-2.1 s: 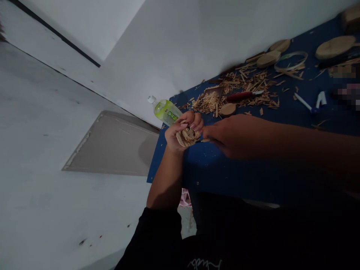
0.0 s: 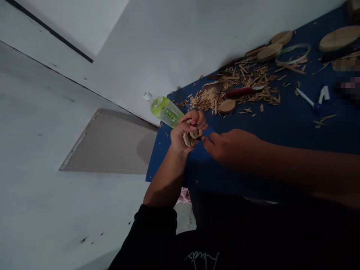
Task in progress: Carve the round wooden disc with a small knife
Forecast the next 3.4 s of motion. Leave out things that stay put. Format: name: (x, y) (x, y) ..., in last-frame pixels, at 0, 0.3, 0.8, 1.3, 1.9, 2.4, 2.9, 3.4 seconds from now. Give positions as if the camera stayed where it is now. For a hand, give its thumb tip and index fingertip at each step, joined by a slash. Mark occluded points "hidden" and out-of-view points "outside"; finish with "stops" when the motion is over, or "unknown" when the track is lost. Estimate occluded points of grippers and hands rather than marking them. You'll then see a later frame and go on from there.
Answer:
carved round wooden disc: (192, 135) (191, 135) (189, 136) (188, 134) (186, 131) (192, 134) (193, 133) (184, 129)
small dark-handled carving knife: (203, 139) (209, 138) (207, 136) (208, 136) (206, 132) (208, 134) (211, 134) (208, 132)
left hand: (196, 129)/(190, 126) (193, 128)/(188, 125) (190, 127)/(184, 125) (187, 122)/(182, 124) (183, 120)/(180, 121) (193, 129)/(189, 125) (194, 130)/(187, 126) (181, 124)/(178, 122)
right hand: (218, 148)/(209, 147) (210, 141)/(209, 146) (206, 139)/(206, 143) (206, 140)/(207, 144) (213, 135)/(210, 136) (217, 139)/(211, 138) (215, 139)/(210, 140) (209, 134)/(207, 136)

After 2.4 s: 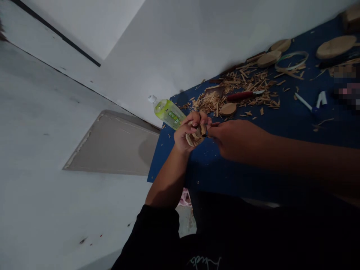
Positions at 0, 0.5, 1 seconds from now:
carved round wooden disc: (195, 135) (196, 134) (187, 131)
left hand: (196, 130)/(192, 127) (197, 131)/(190, 127) (184, 125)/(181, 124)
right hand: (219, 141)/(213, 139) (217, 140)/(212, 142) (211, 135)/(209, 137)

